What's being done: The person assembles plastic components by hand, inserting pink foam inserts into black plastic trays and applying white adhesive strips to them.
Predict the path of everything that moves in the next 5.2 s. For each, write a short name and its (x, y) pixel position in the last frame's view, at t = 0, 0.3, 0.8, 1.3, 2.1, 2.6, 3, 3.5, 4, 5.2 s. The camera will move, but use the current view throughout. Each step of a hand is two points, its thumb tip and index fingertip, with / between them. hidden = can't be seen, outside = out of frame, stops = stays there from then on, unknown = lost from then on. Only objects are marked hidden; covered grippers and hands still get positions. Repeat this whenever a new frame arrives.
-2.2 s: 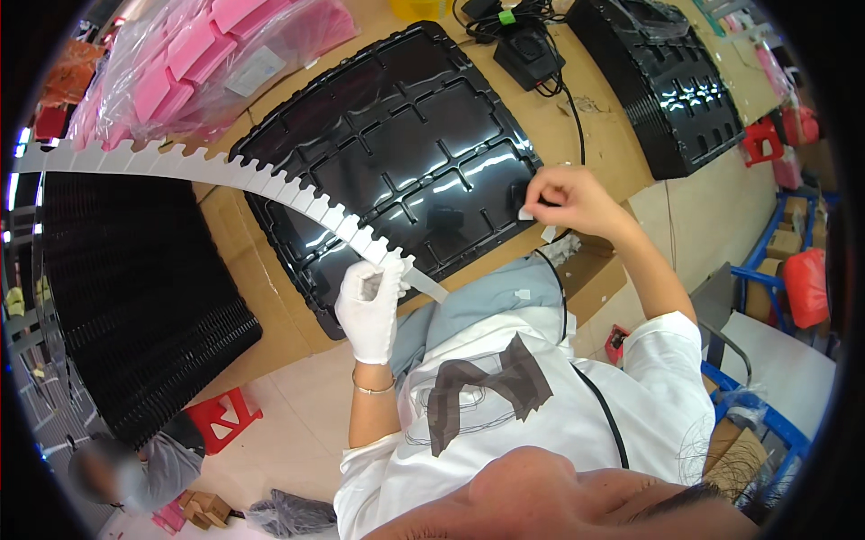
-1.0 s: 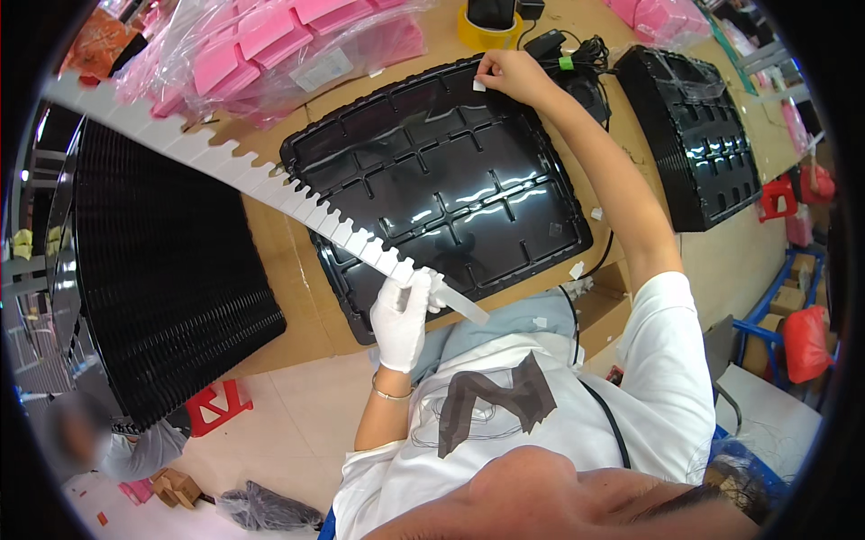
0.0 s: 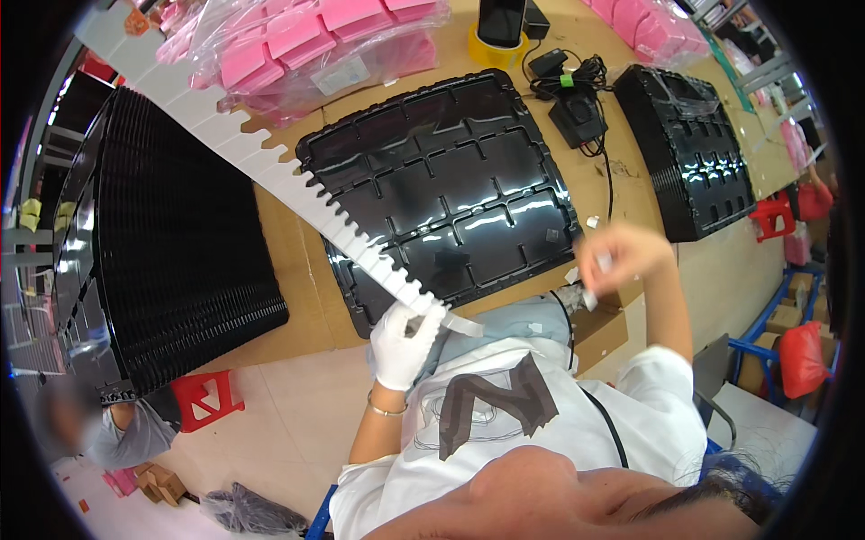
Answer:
white adhesive tab strip: (284, 182) (316, 189) (306, 184) stops
pink foam insert sheet: hidden hidden hidden hidden (304, 42) (372, 113) (440, 170) (440, 187) stops
left hand: (434, 312)/(422, 302) (450, 346)/(435, 331) (319, 213)/(315, 209) (371, 93)/(365, 79) (235, 100)/(290, 62) (303, 216)/(299, 192) (373, 275)/(360, 274) (382, 291)/(359, 277) (375, 284)/(344, 269) (333, 193)/(318, 179)
right hand: (585, 285)/(585, 280) (583, 310)/(587, 302) (505, 148)/(498, 144) (345, 23)/(345, 9) outside (492, 99)/(486, 95) (545, 213)/(552, 204) (551, 214)/(562, 196) (556, 206)/(572, 184) (523, 140)/(526, 112)

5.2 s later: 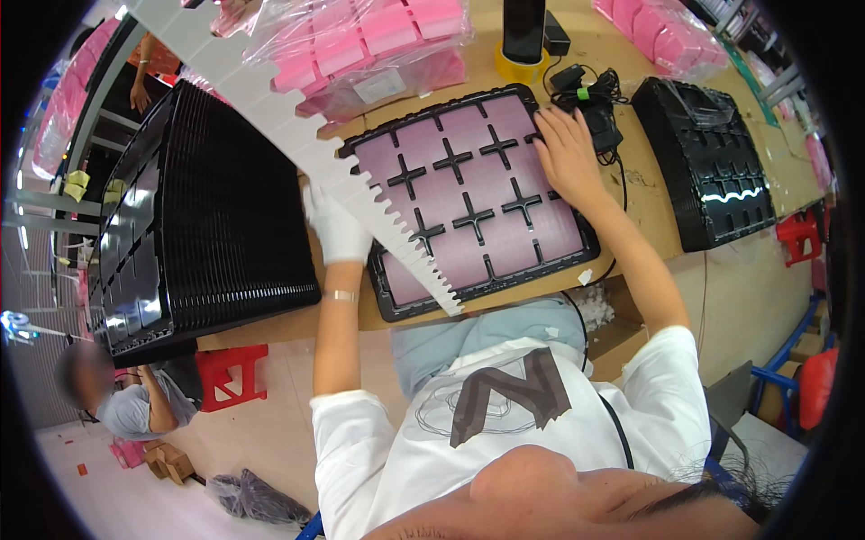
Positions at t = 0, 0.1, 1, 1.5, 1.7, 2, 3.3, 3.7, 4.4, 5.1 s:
white adhesive tab strip: (318, 162) (318, 162) (318, 162) (348, 216) (283, 259) (466, 342) (546, 154) (540, 152) (321, 208) (263, 255)
black plastic tray: (464, 196) (464, 196) (464, 196) (432, 208) (438, 207) (428, 230) (104, 257) (132, 250) stops
pink foam insert sheet: (464, 193) (464, 192) (466, 193) (466, 193) (461, 195) (439, 194) hidden hidden hidden hidden
left hand: (366, 188)/(354, 177) (396, 241)/(383, 215) unknown
right hand: (538, 148)/(540, 122) (558, 201)/(555, 173) (474, 255)/(459, 239) (429, 323)/(414, 310) (443, 372)/(420, 373) (614, 316)/(602, 317) (577, 271)/(563, 262) (558, 265)/(536, 263) (429, 274)/(429, 267) (419, 297)/(417, 289)

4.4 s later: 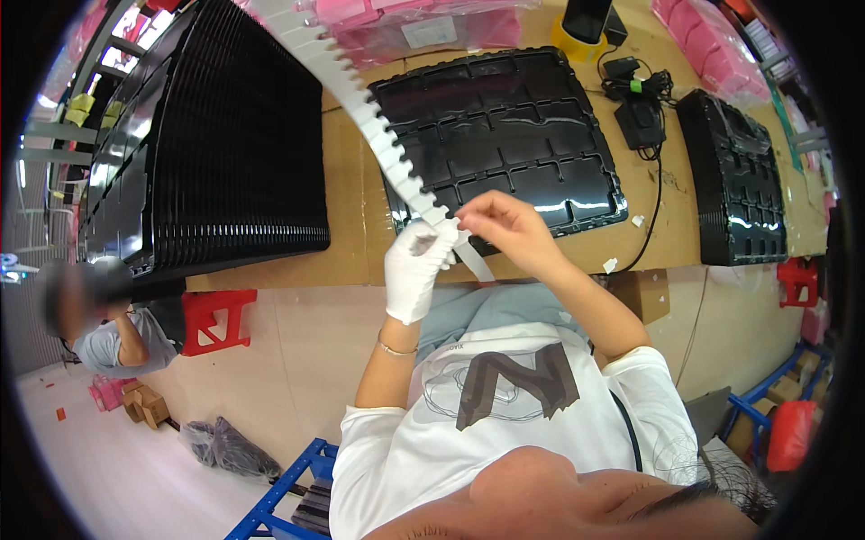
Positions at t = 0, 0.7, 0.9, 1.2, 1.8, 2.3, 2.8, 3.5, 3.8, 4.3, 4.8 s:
white adhesive tab strip: (376, 128) (285, 189) (306, 178) (359, 176) (378, 167) (312, 175) (342, 131) (340, 128) (358, 120) (308, 136) (337, 138)
left hand: (456, 237)/(452, 230) (394, 235)/(395, 233) (394, 240)/(393, 238) (407, 242)/(405, 242) (409, 234)/(406, 243) (397, 223)/(397, 224) (387, 211)/(386, 208) (403, 204)/(400, 212) (408, 203)/(404, 210) (432, 202)/(425, 193) (471, 214)/(476, 214)
right hand: (463, 232)/(463, 225) (447, 255)/(447, 246) (438, 237)/(436, 228) (432, 230)/(435, 220) (434, 227)/(437, 219) (427, 236)/(427, 230) (398, 107)/(401, 100) (397, 94)/(401, 89) (397, 105)/(401, 101) (449, 210)/(448, 204) (595, 197)/(599, 195)

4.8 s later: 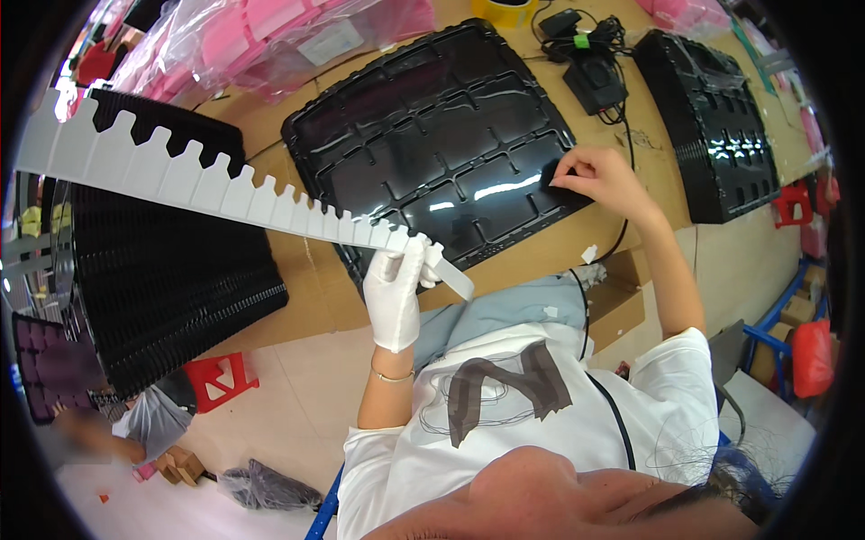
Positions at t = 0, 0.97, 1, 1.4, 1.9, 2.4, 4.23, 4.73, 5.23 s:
white adhesive tab strip: (250, 202) (312, 220) (312, 219) (312, 195) (299, 191) (274, 183) (214, 389) (181, 180) (174, 238)
left hand: (414, 245)/(420, 241) (459, 249)/(453, 248) (459, 248)/(453, 249) (455, 251)/(450, 252) (454, 242)/(445, 243) (427, 224)/(425, 220) (438, 321)/(435, 318) (453, 297)/(454, 289) (394, 357)/(376, 347)
right hand: (556, 185)/(561, 180) (560, 191)/(563, 183) (561, 192)/(563, 184) (556, 179)/(565, 173) (571, 197)/(568, 194) (475, 242)/(477, 234) (602, 296)/(604, 287) (592, 283)/(590, 291) outside

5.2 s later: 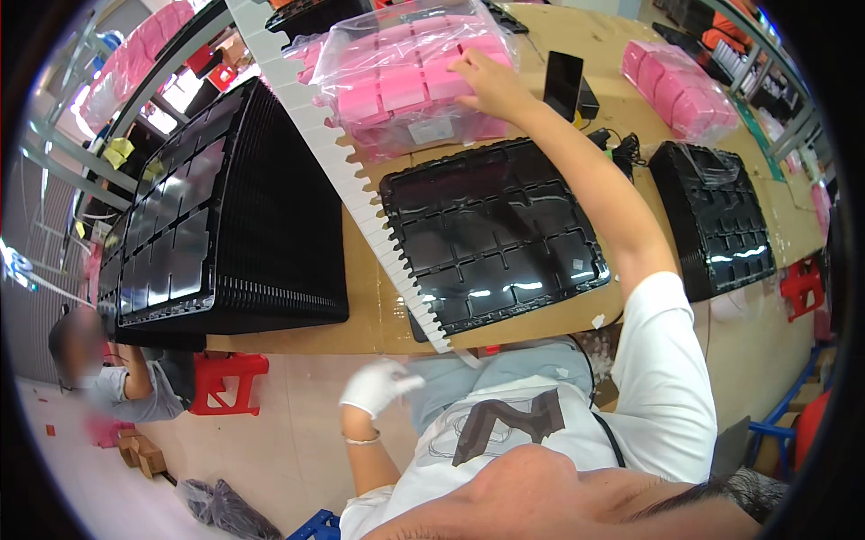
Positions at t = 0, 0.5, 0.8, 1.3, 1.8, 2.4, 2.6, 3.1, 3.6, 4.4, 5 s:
pink foam insert sheet: (412, 74) (402, 58) (424, 102) (441, 163) (484, 228) stops
left hand: (427, 383)/(411, 376) (389, 151)/(423, 137) (352, 146)/(376, 142) (383, 226)/(385, 233) (439, 304)/(428, 311) (443, 303)/(428, 314) (438, 300)/(413, 300) (437, 222)/(410, 195) (430, 207)/(410, 187) (443, 330)/(440, 303) (421, 320)/(404, 298)
right hand: (461, 89)/(459, 78) (435, 37)/(439, 32) (516, 89)/(515, 92) (525, 146)/(520, 153) (559, 237)/(570, 227) (564, 240)/(574, 226) (570, 227)/(582, 214) (530, 177)/(529, 161) (527, 174)/(528, 156) (585, 285)/(583, 269) (579, 248)/(571, 236)

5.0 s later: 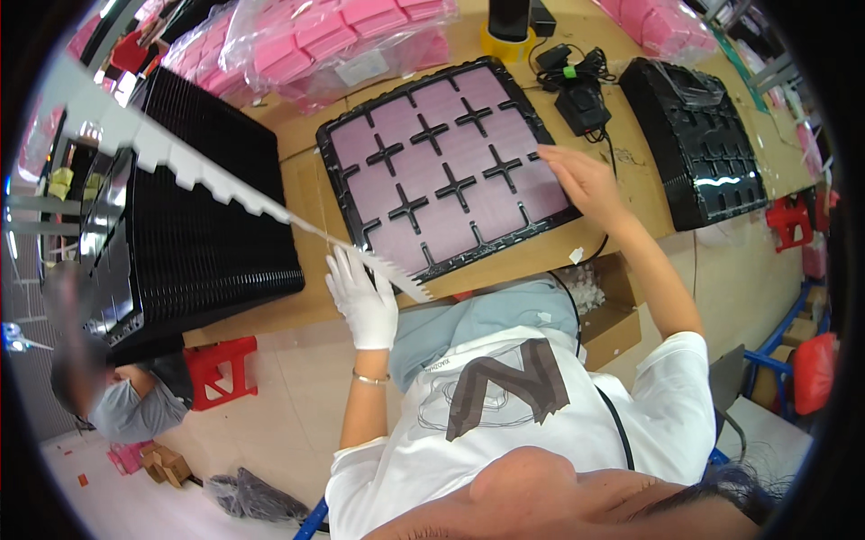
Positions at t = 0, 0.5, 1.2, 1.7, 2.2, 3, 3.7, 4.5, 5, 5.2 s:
white adhesive tab strip: (243, 196) (243, 196) (556, 263) (589, 241) (533, 187) (289, 139) (244, 213) stops
black plastic tray: (443, 165) (446, 163) (408, 257) hidden (58, 327) (72, 288) stops
pink foam insert sheet: (443, 165) (443, 165) (410, 246) hidden hidden hidden hidden hidden hidden hidden
short stack of black trays: (696, 139) (696, 139) (696, 139) (696, 139) (696, 139) (696, 139) (699, 143) (707, 148) (718, 266) (706, 287)
left hand: (382, 274)/(360, 251) (375, 266)/(347, 248) (361, 373)/(339, 372) unknown
right hand: (552, 176)/(542, 163) (432, 275)/(434, 267) (597, 358)/(572, 351) (587, 325)/(567, 331) (567, 312)/(552, 306) (624, 304)/(622, 308) (747, 197)/(724, 201) (760, 203)/(748, 207) (734, 360)/(722, 337) (726, 425)/(724, 395)

